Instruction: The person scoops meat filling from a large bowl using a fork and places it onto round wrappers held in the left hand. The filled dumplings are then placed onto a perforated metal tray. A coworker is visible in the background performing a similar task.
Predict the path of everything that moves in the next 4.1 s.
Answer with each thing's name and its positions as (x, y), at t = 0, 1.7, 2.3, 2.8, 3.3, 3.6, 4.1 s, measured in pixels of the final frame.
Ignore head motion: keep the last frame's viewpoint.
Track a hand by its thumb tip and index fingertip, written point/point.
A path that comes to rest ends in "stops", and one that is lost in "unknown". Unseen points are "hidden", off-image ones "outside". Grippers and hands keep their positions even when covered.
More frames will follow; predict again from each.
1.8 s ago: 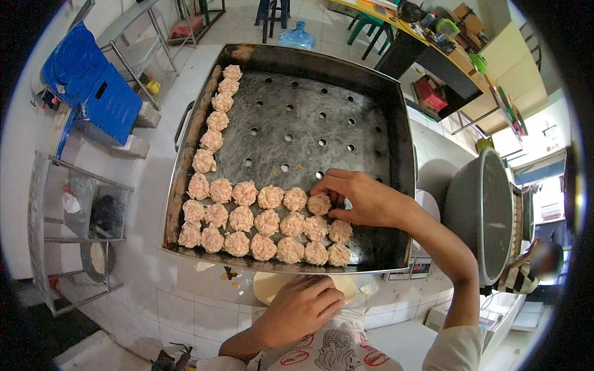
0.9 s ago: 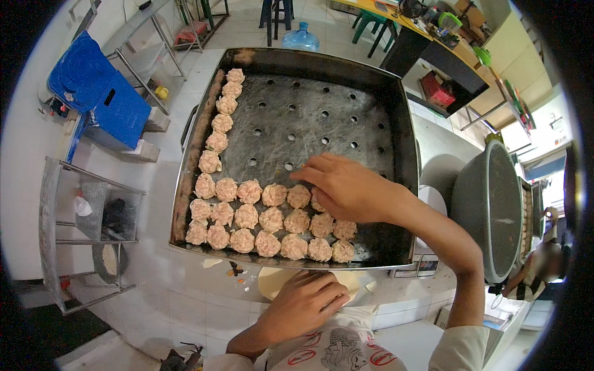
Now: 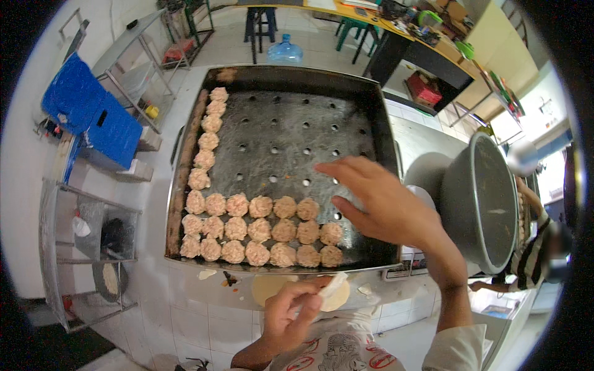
round wrapper / meat dumpling: (331, 286) (460, 276) (459, 274) (458, 275) (454, 267) (440, 252) (434, 269)
metal fork: hidden (483, 204) (480, 210) (483, 212) (493, 227) (502, 246) (476, 258)
left hand: (325, 306)/(315, 285) (454, 281)/(460, 275) (453, 280)/(459, 274) (453, 280)/(459, 274) (457, 264)/(459, 250) (435, 237)/(442, 230) (420, 253)/(437, 249)
right hand: (340, 197)/(323, 165) (484, 211)/(491, 217) (482, 212)/(491, 216) (485, 218)/(492, 223) (495, 230)/(496, 235) (507, 253)/(511, 262) (485, 265)/(489, 265)

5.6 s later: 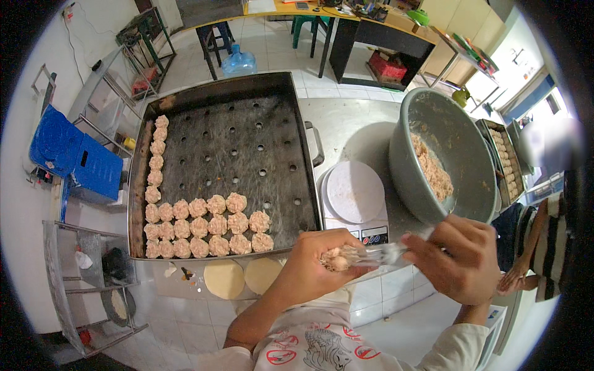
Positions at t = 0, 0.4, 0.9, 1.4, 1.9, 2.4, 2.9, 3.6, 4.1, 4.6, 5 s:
round wrapper / meat dumpling: (335, 260) (335, 249) (335, 250) (321, 256) (335, 225) (353, 198) (265, 193) (255, 200) stops
round wrapper / meat dumpling: hidden hidden hidden hidden hidden hidden hidden (258, 281) (355, 281) (430, 260) (425, 261)
metal fork: (379, 254) (373, 244) (429, 222) (445, 208) (454, 199) (454, 199) (454, 199) (454, 199) (454, 199) (460, 175) (465, 185)
left hand: (371, 273)/(359, 257) (366, 252)/(347, 247) (363, 265)/(342, 248) (349, 262)/(336, 248) (318, 225)/(330, 193) (289, 304)/(282, 286) (282, 293)/(276, 287) (256, 288)/(243, 278) (344, 287)/(352, 280) (426, 265)/(429, 260) (421, 265)/(423, 259)
right hand: (407, 258)/(412, 244) (404, 262)/(416, 253) (445, 220)/(434, 232) (424, 191)/(429, 177) (345, 254)/(347, 223) (361, 216)/(347, 186) (280, 205)/(261, 188) (268, 198)/(245, 185) (445, 186)/(457, 194) (462, 188)/(465, 189) (460, 195)/(470, 195)

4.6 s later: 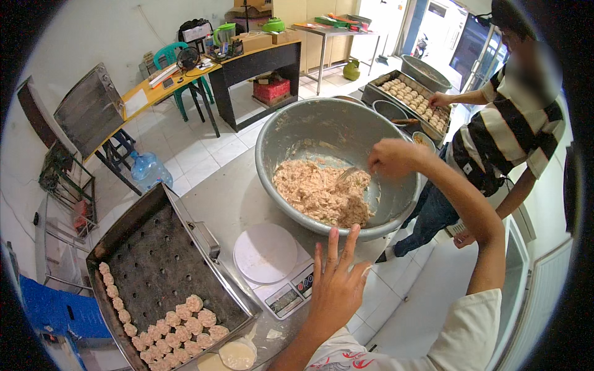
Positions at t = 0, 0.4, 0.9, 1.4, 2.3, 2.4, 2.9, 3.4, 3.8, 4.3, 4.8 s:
round wrapper / meat dumpling: (367, 270) (366, 270) (363, 269) (298, 286) (291, 289) (295, 289) (290, 292) (283, 301) (285, 306) (277, 309) (278, 288)
metal fork: (353, 173) (366, 176) (364, 177) (323, 235) (328, 131) (321, 125) (335, 143) (361, 169) (346, 161) (348, 158) (359, 188)
left hand: (365, 277)/(366, 270) (364, 277)/(363, 269) (363, 276)/(363, 269) (275, 285)/(292, 268) (267, 292)/(286, 271) (272, 293)/(290, 272) (265, 297)/(286, 275) (258, 307)/(279, 284) (259, 312)/(279, 288) (251, 316)/(270, 291) (247, 296)/(268, 262)
right hand: (373, 172)/(378, 169) (376, 179)/(387, 170) (372, 173)/(382, 168) (356, 230)/(378, 223) (347, 135)/(345, 129) (340, 134)/(336, 126) (349, 150)/(351, 150) (361, 165)/(363, 166) (356, 165)/(356, 163) (363, 164)/(366, 161) (376, 193)/(377, 202)

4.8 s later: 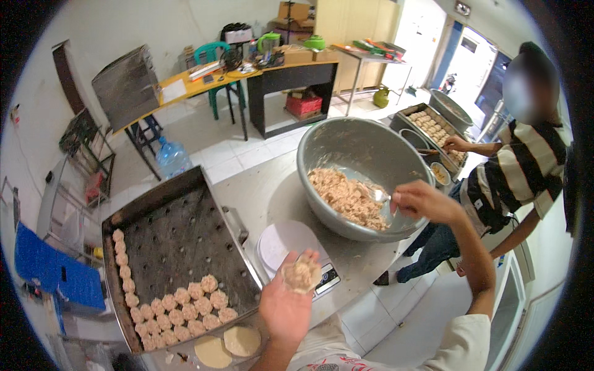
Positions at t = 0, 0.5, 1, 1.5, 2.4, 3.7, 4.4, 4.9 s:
round wrapper / meat dumpling: (302, 274) (281, 279) (291, 317) (289, 325) (288, 308) (287, 256) (148, 275) (146, 294)
metal fork: (383, 197) (314, 276) (315, 305) (319, 316) (308, 300) (343, 216) stops
left hand: (274, 275)/(296, 250) (240, 283)/(267, 259) (327, 331)/(309, 306) (322, 331)/(308, 309) (315, 303)/(295, 306) (247, 355)/(239, 330) (262, 342)/(257, 340) (264, 343)/(260, 337)
right hand: (395, 206)/(395, 214) (333, 276)/(331, 270) (345, 300)/(338, 292) (351, 306)/(345, 297) (344, 274)/(351, 267) (296, 267)/(272, 242) (160, 283)/(146, 273) (155, 291)/(138, 291)

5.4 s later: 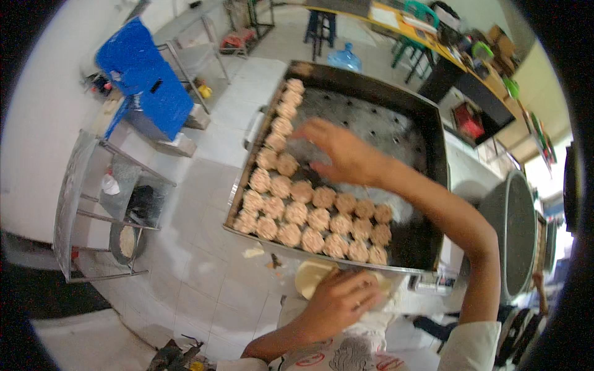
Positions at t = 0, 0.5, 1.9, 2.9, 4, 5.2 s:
round wrapper / meat dumpling: hidden (376, 284) (358, 299) (335, 271) (476, 303) (476, 306)
round dumpling wrapper: hidden hidden (357, 294) (381, 295) (367, 287) (367, 287)
metal fork: (520, 257) (520, 257) (520, 257) (520, 257) (504, 257) (505, 256)
left hand: (376, 297)/(372, 292) (367, 287)/(360, 268) (376, 307)/(347, 301) (297, 280)/(316, 255) (473, 307)/(476, 301) (472, 310)/(477, 304)
right hand: (313, 160)/(294, 138) (401, 300)/(405, 285) (372, 316)/(382, 280) (377, 312)/(387, 298) (507, 254)/(510, 260) (507, 255)/(509, 263)

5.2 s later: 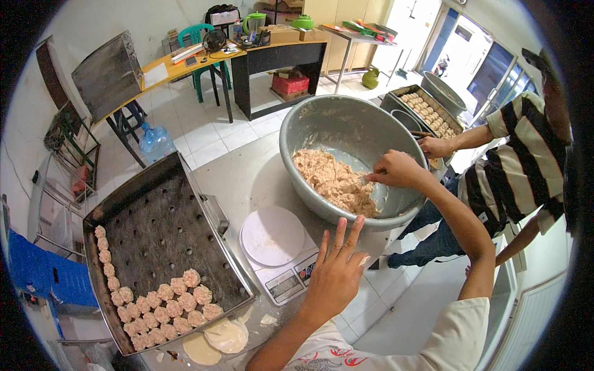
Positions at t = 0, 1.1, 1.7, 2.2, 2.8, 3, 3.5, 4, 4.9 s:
round wrapper / meat dumpling: (364, 261) (288, 273) (284, 312) (284, 307) (264, 296) (256, 291) (269, 252) (273, 242) (141, 286)
metal fork: (366, 180) (321, 260) (310, 303) (369, 167) (359, 188) (359, 188) (359, 188) (359, 188) hidden
left hand: (363, 268)/(365, 257) (269, 275)/(284, 256) (321, 319)/(308, 306) (316, 312)/(304, 304) (287, 293)/(280, 290) (268, 288)/(271, 267) (218, 355)/(183, 295) (241, 344)/(228, 331) (240, 333)/(232, 324)
right hand: (369, 176)/(384, 175) (337, 258)/(336, 249) (334, 299)/(327, 288) (373, 172)/(388, 172) (286, 298)/(278, 286) (284, 309)/(261, 270) (274, 269)/(254, 245) (281, 250)/(271, 237) (150, 282)/(133, 283)

